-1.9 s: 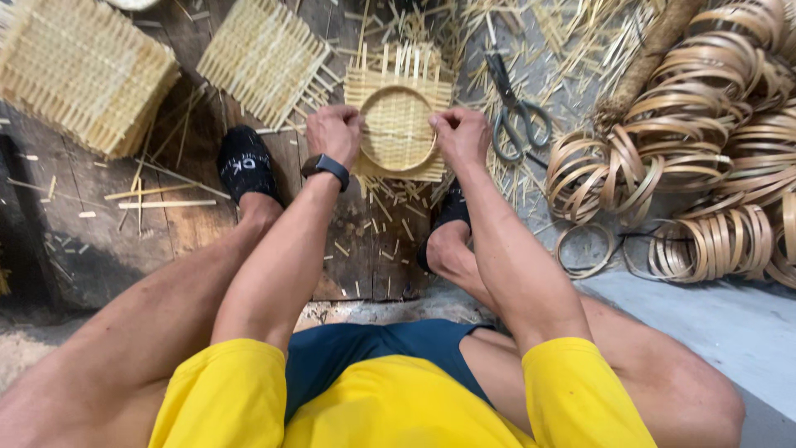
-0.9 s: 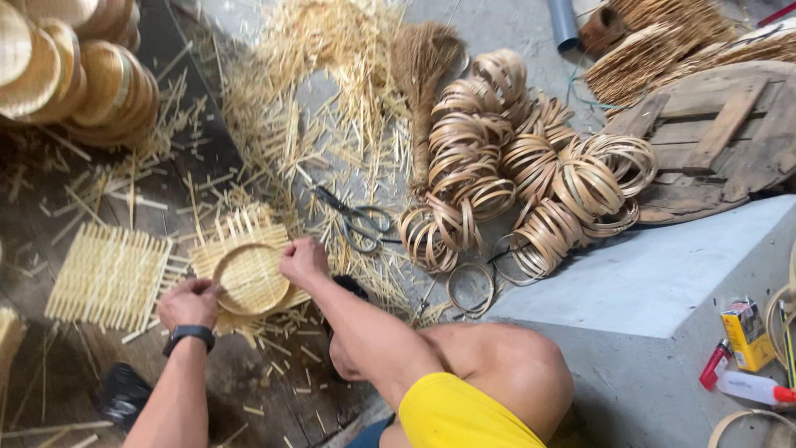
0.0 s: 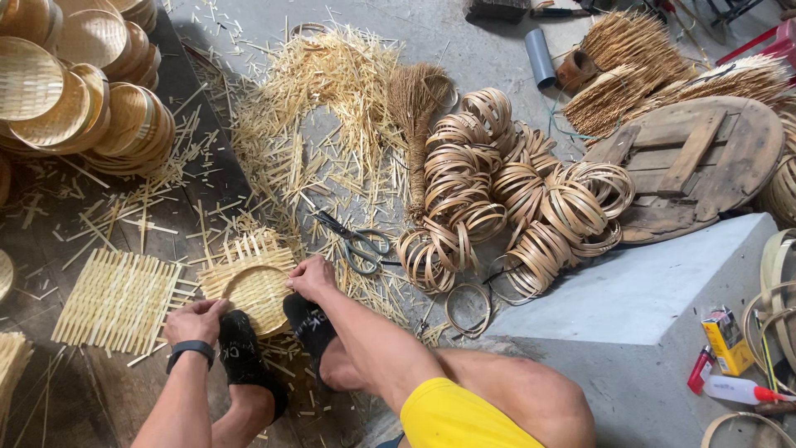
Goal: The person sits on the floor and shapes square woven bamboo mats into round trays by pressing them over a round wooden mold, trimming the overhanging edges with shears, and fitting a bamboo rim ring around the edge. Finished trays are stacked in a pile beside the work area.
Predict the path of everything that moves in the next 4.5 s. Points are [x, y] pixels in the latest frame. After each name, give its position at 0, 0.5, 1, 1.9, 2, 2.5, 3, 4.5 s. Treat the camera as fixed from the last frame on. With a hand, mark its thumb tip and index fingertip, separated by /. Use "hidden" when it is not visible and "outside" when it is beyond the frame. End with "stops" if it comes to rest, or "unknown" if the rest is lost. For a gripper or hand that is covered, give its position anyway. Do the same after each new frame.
woven bamboo mat (tray body): [254, 291] [255, 290] [272, 282] [266, 292] [265, 291] [253, 272] [258, 247] [249, 261]
bamboo rim ring: [259, 300] [261, 301] [274, 289] [266, 297] [266, 295] [255, 273] hidden [251, 271]
large metal shears: [350, 239] [350, 239] [350, 239] [350, 239] [350, 239] [350, 239] [350, 239] [351, 265]
left hand: [225, 300]/[216, 302] [235, 292]/[222, 289] [257, 249]/[258, 250] [258, 253]/[256, 262] [252, 249]/[251, 258] [216, 242]/[216, 249] [254, 230]/[246, 220] [268, 274]/[244, 243]
right hand: [279, 282]/[286, 275] [282, 277]/[290, 286] [272, 310]/[274, 329] [269, 261]/[284, 267] [257, 251]/[268, 253] [226, 229]/[237, 231] [339, 163]/[343, 167] [354, 283]/[371, 272]

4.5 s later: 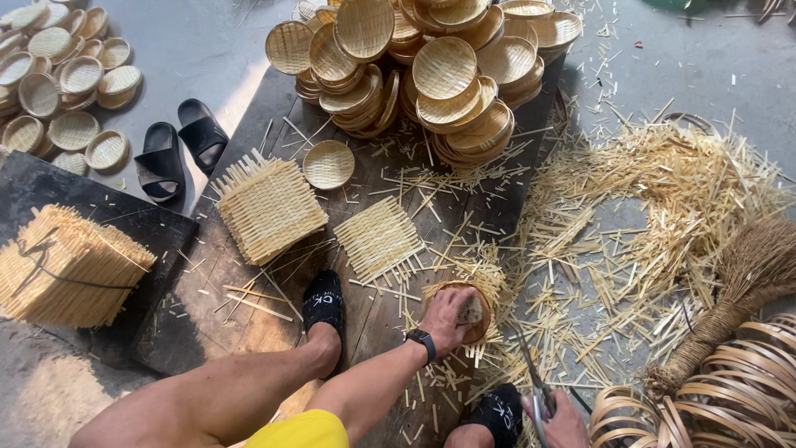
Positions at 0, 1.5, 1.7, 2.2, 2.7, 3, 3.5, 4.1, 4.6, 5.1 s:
woven bamboo mat (tray body): [463, 305] [464, 323] [463, 321] [463, 326] [467, 324] [461, 323] [465, 322] [465, 317] [473, 322] [467, 327]
bamboo rim ring: [458, 314] [461, 329] [459, 327] [458, 334] [462, 332] [458, 329] [462, 330] [462, 322] [469, 326] [466, 329]
large metal shears: [536, 383] [524, 358] [519, 355] [514, 364] [519, 358] [522, 360] [511, 352] [520, 351] [523, 354] [528, 357]
round wooden mold with handle: [463, 312] [463, 331] [462, 329] [460, 337] [464, 334] [460, 331] [464, 334] [463, 324] [471, 327] [468, 330]
left hand: [466, 328]/[473, 290] [470, 358]/[483, 316] [462, 357]/[482, 317] [464, 359]/[468, 315] [463, 355]/[468, 314] [456, 352]/[468, 315] [448, 348]/[476, 325] [457, 351]/[479, 336] [460, 355]/[483, 331] [460, 351]/[482, 326]
right hand: [523, 400]/[546, 405] [519, 381]/[549, 375] [532, 377]/[541, 371] [519, 380]/[532, 370] [514, 373]/[536, 371] [513, 373]/[535, 373] [509, 374]/[530, 369] [529, 375]/[541, 371] [537, 371]/[549, 370] [535, 373]/[555, 375]

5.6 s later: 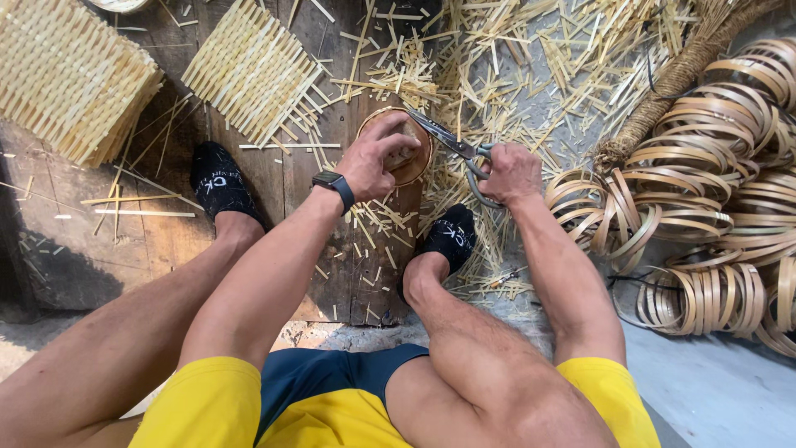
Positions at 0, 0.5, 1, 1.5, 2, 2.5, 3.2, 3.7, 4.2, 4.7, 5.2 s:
woven bamboo mat (tray body): [394, 146] [396, 144] [399, 165] [399, 155] [395, 157] [391, 160] [409, 152] [398, 141] outside hidden hidden
bamboo rim ring: [394, 146] [396, 144] [399, 160] [399, 155] [395, 157] [391, 160] [409, 152] [398, 141] outside hidden hidden
large metal shears: [465, 151] [505, 137] [504, 129] stops
round wooden mold with handle: [397, 147] [396, 144] [399, 168] [401, 152] [395, 156] [391, 160] [419, 171] [414, 163] [435, 170] [389, 160] [382, 152]
left hand: [390, 174]/[415, 144] [394, 113]/[383, 106] [398, 126]/[396, 123] [373, 140]/[379, 141] [371, 151]/[375, 153] [372, 171]/[376, 166] [411, 151]/[403, 138] [383, 115]/[389, 124] outside [378, 139]/[373, 133] [244, 85]/[176, 19]
right hand: [486, 167]/[496, 162] [495, 168]/[529, 148] [427, 159]/[428, 157] [428, 162]/[422, 169] [419, 168]/[421, 172] [414, 175]/[417, 180] [406, 166]/[422, 153] [410, 169]/[421, 154] [451, 167]/[450, 150] [418, 149]/[404, 149] [411, 161]/[407, 158]

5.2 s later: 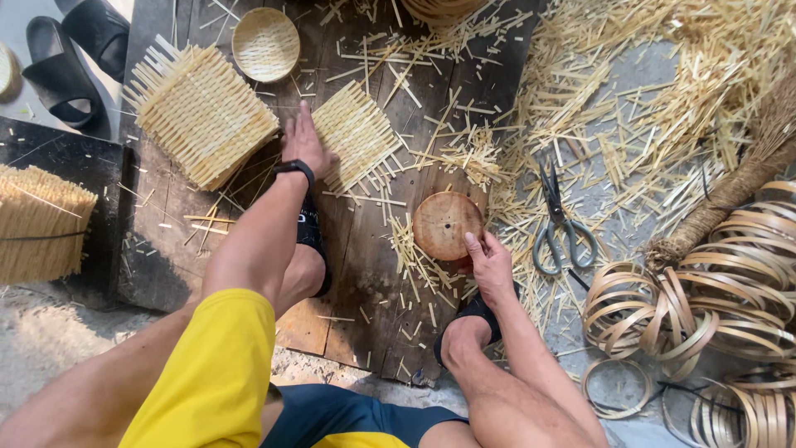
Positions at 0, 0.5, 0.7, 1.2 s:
square woven bamboo mat: [353, 136] [463, 183] [465, 238] [455, 233]
left hand: [335, 151]/[298, 98] [413, 192]/[422, 194] [428, 273]/[447, 262] [413, 228]/[405, 218]
right hand: [468, 236]/[463, 232] [521, 231]/[496, 226] [481, 239]/[484, 229] [472, 238]/[482, 231]

